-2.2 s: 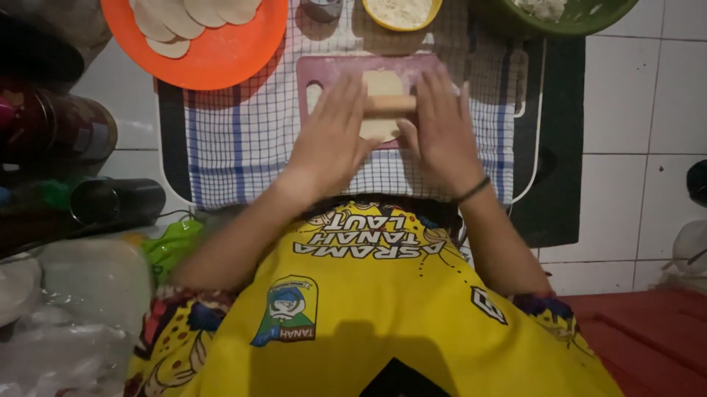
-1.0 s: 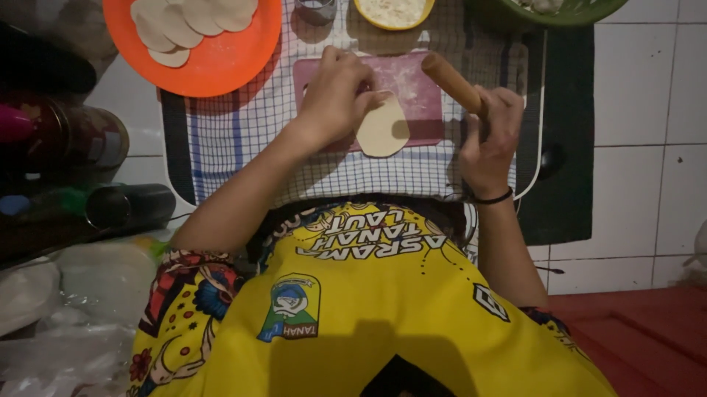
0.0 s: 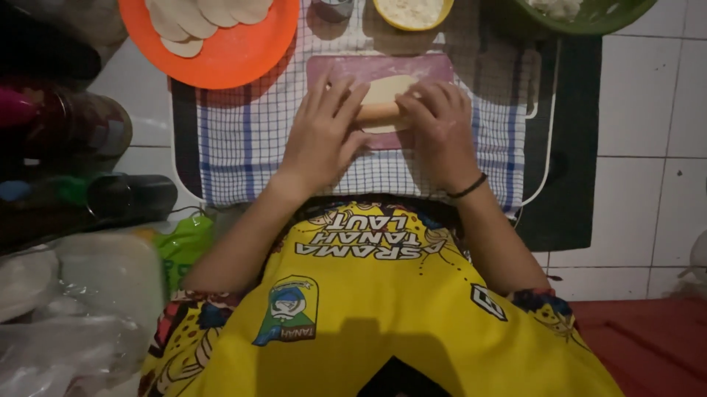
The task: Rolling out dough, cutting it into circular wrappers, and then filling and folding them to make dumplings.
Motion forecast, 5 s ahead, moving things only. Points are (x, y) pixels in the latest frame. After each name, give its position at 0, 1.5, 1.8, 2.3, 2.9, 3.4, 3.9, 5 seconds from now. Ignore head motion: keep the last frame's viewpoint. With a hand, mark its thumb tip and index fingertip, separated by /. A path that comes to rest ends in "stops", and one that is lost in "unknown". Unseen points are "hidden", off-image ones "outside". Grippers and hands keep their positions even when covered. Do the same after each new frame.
wooden rolling pin: (387, 110) (389, 104) (393, 88) (391, 69) (395, 98) (396, 98) (401, 57) (398, 85)
left hand: (372, 132)/(364, 83) (380, 125)/(359, 75) (364, 99)/(369, 72) (374, 86)/(370, 43) (380, 138)/(371, 91) (377, 132)/(371, 105) (375, 78)/(368, 40) (377, 115)/(372, 76)
right hand: (392, 122)/(394, 100) (392, 134)/(422, 84) (410, 99)/(416, 55) (400, 95)/(412, 53) (399, 146)/(419, 99) (419, 127)/(423, 111) (426, 81)/(428, 46) (401, 124)/(413, 81)

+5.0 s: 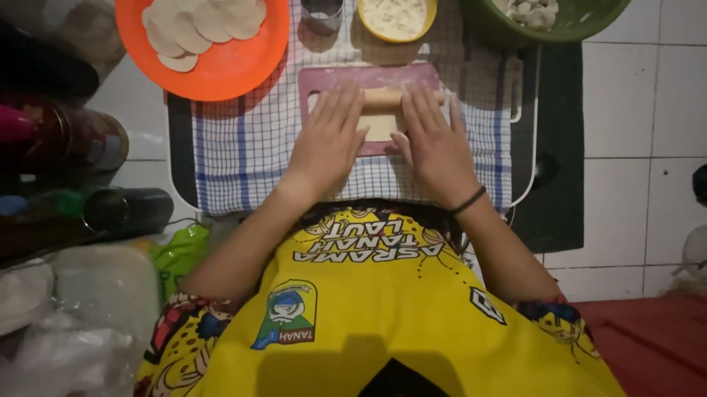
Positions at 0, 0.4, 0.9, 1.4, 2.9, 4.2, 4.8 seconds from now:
wooden rolling pin: (389, 98) (384, 118) (381, 155) (455, 111) (448, 111) (424, 120) (425, 120)
flattened dough sheet: (381, 116) (381, 116) (381, 116) (381, 117) (372, 132) (371, 126) (371, 126)
left hand: (369, 128)/(363, 91) (374, 161)/(368, 124) (364, 161)/(354, 136) (377, 118)/(359, 95) (381, 158)/(373, 157) (350, 134)/(350, 124) (351, 134)/(349, 125)
right hand: (393, 136)/(404, 94) (392, 155)/(404, 119) (405, 159)/(397, 143) (455, 140)/(466, 116) (452, 135)/(458, 113) (433, 135)/(435, 118) (431, 134)/(436, 118)

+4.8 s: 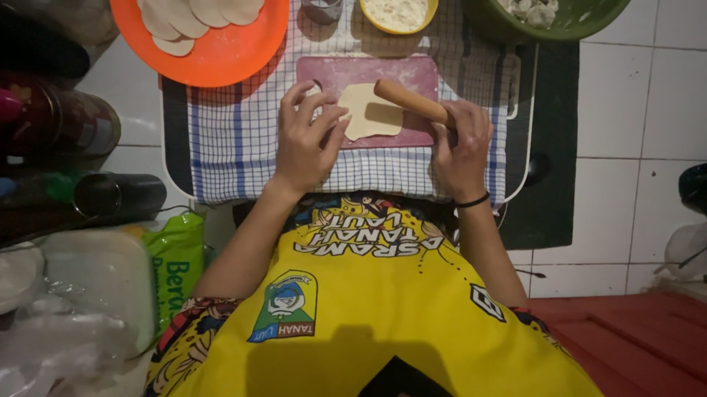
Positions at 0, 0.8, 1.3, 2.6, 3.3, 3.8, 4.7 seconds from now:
wooden rolling pin: (425, 107) (425, 106) (424, 107) (424, 107) (423, 107) (422, 107) (382, 107)
left hand: (350, 118)/(348, 109) (349, 119)/(347, 109) (349, 118)/(348, 107) (348, 117)/(346, 108) (346, 116)/(346, 108) (346, 117)/(346, 109) (370, 124)/(361, 76)
right hand: (431, 121)/(437, 105) (432, 120)/(437, 104) (432, 121)/(436, 104) (431, 122)/(436, 105) (432, 120)/(435, 103) (431, 121)/(435, 103) (388, 124)/(385, 101)

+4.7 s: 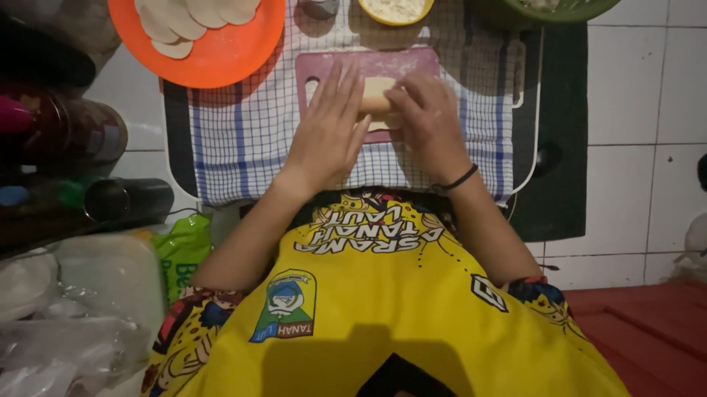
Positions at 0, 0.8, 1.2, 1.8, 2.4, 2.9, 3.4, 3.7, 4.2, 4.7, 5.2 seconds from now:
wooden rolling pin: (381, 103) (380, 100) (382, 71) (379, 82) (381, 90) (379, 105) (382, 84) (381, 87) (381, 87) (382, 113) (381, 97)
left hand: (370, 120)/(360, 72) (384, 118)/(353, 59) (376, 66)/(353, 20) (370, 77)/(343, 34) (372, 99)/(343, 53) (378, 127)/(349, 86) (376, 70)/(352, 34) (375, 79)/(348, 38) (376, 70)/(347, 32) (379, 136)/(353, 87) (378, 97)/(354, 45)
right hand: (388, 119)/(384, 96) (372, 117)/(406, 56) (387, 66)/(415, 34) (380, 74)/(412, 30) (377, 92)/(414, 45) (372, 124)/(410, 73) (386, 64)/(419, 35) (385, 74)/(422, 34) (383, 66)/(423, 29) (379, 132)/(417, 80) (383, 90)/(416, 46)

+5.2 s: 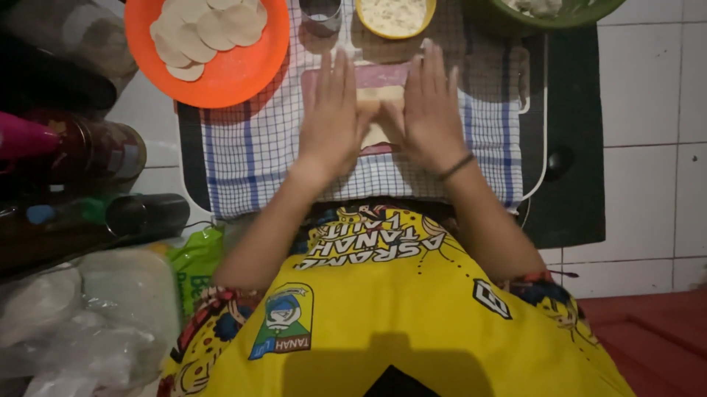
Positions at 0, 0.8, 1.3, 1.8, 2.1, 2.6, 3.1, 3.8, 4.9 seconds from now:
wooden rolling pin: (381, 108) (382, 128) (426, 95) (428, 102) (421, 89) (418, 95) (418, 95) (427, 91) (386, 119)
left hand: (377, 108)/(351, 60) (346, 109)/(351, 82) (352, 114)/(351, 94) (368, 128)/(357, 105) (363, 118)/(354, 107) (365, 120)/(358, 103) (362, 112)/(357, 107) (345, 111)/(342, 100) (354, 162)/(351, 156)
right hand: (383, 101)/(414, 56) (407, 138)/(401, 115) (446, 119)/(446, 100) (437, 127)/(446, 109) (432, 114)/(443, 96) (427, 117)/(437, 100) (428, 118)/(435, 100) (434, 113)/(442, 95) (395, 133)/(403, 115)

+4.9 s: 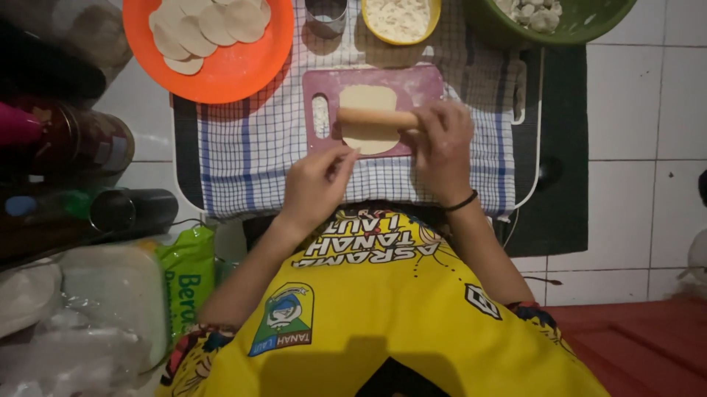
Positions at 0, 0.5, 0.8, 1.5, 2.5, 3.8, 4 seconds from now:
wooden rolling pin: (391, 118) (391, 122) (384, 95) (386, 88) (386, 92) (383, 127) (389, 129)
left hand: (358, 158)/(356, 152) (364, 159)/(354, 120) (371, 111)/(352, 66) (372, 93)/(354, 54) (383, 107)/(361, 55) (374, 156)/(361, 123) (364, 90)/(361, 70)
right hand: (399, 133)/(408, 115) (380, 159)/(395, 120) (380, 113)/(400, 70) (378, 97)/(402, 65) (377, 114)/(404, 64) (387, 157)/(397, 120) (397, 145)/(396, 117)

